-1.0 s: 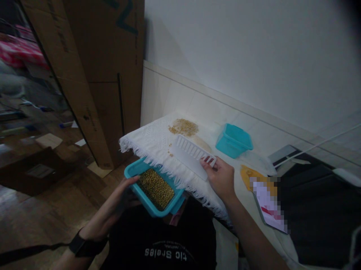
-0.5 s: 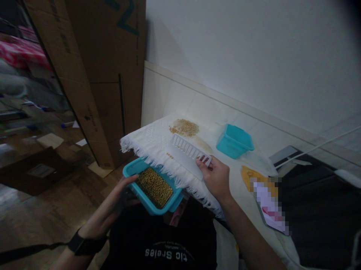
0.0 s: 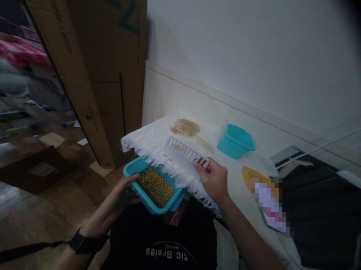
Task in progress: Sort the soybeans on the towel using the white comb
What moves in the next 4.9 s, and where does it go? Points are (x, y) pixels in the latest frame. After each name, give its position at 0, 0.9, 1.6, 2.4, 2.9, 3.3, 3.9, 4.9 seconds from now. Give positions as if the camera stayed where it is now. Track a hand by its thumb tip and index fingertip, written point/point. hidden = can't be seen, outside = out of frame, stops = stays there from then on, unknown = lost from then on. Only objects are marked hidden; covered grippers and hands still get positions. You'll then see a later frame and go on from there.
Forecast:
white comb: (186, 156) (194, 154) (189, 154) (179, 157) (196, 149) (197, 151) (194, 152) (192, 157)
right hand: (195, 162)/(195, 164) (204, 159)/(204, 163) (196, 158)/(197, 163) (190, 162)/(188, 163) (204, 155)/(204, 156) (205, 155)/(205, 158) (201, 156)/(202, 157) (200, 161)/(201, 164)

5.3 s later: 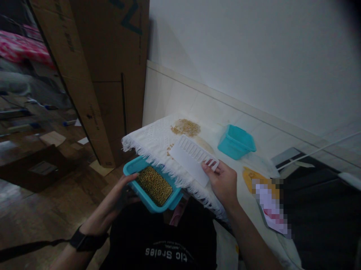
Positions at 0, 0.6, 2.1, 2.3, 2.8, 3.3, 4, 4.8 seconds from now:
white comb: (193, 159) (188, 158) (191, 155) (189, 155) (182, 151) (175, 157) (189, 146) (177, 149)
teal container with soybeans: (154, 186) (152, 185) (153, 185) (153, 185) (149, 182) (147, 182) (149, 182) (145, 180)
left hand: (140, 174)/(139, 173) (138, 173)/(137, 173) (137, 174)/(137, 173) (137, 174)/(137, 173) (135, 172)/(135, 171) (132, 172)/(133, 173) (135, 172)/(133, 171) (131, 171)/(130, 170)
right hand: (202, 163)/(202, 166) (196, 164)/(196, 168) (199, 159)/(199, 163) (197, 158)/(197, 162) (190, 155)/(191, 161) (187, 162)/(186, 164) (196, 148)/(196, 150) (186, 151)/(187, 153)

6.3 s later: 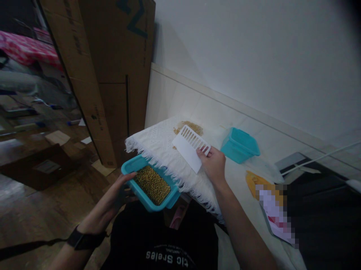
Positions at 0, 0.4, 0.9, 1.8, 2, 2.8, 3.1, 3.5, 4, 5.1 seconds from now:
white comb: (191, 147) (187, 148) (178, 152) (197, 149) (195, 148) (187, 149) (183, 149) (175, 154) (196, 147) hidden
right hand: (198, 150)/(198, 153) (195, 152)/(195, 156) (187, 154)/(187, 156) (204, 151)/(204, 153) (202, 150)/(202, 153) (194, 151)/(194, 156) (191, 153)/(191, 156) (186, 158)/(185, 158) (203, 150)/(206, 150) unknown

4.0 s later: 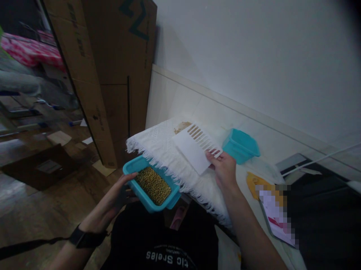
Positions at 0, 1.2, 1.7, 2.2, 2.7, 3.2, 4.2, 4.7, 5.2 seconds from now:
white comb: (196, 148) hidden (210, 144) (205, 143) (210, 142) (216, 144) (220, 147) (226, 138) (218, 142)
left hand: (138, 174)/(138, 173) (143, 176)/(142, 176) (142, 177)/(141, 175) (142, 175)/(141, 174) (142, 176)/(141, 174) (143, 177)/(142, 174) (143, 178)/(143, 176) stops

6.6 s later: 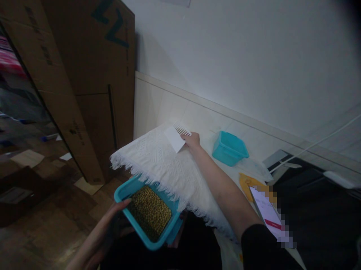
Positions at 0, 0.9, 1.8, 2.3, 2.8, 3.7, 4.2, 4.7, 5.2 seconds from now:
white comb: (177, 137) (196, 125) (181, 134) (204, 130) (199, 130) (195, 130) (191, 133) (186, 131) (177, 137)
right hand: (180, 137)/(180, 135) (199, 126)/(199, 127) (187, 134)/(188, 134) (206, 130)/(206, 130) (201, 131)/(201, 131) (199, 131)/(198, 130) (195, 132)/(193, 133) (189, 133)/(193, 135) (184, 139)/(185, 139)

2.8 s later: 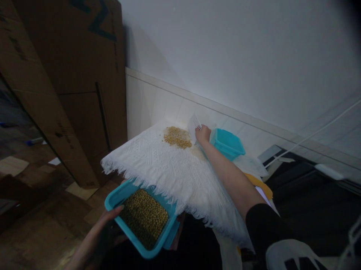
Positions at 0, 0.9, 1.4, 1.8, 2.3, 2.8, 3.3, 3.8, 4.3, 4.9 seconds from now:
white comb: (195, 128) (192, 129) (188, 132) (182, 130) (173, 136) (170, 142) (198, 132) (201, 146) (197, 147) (192, 150)
right hand: (198, 130)/(197, 129) (195, 130)/(194, 128) (191, 131)/(189, 132) (185, 132)/(189, 134) (179, 138)/(181, 139) (178, 144)/(178, 144) (202, 131)/(202, 133) (204, 142)/(203, 140) (201, 146)/(200, 145) (196, 149)/(196, 150)

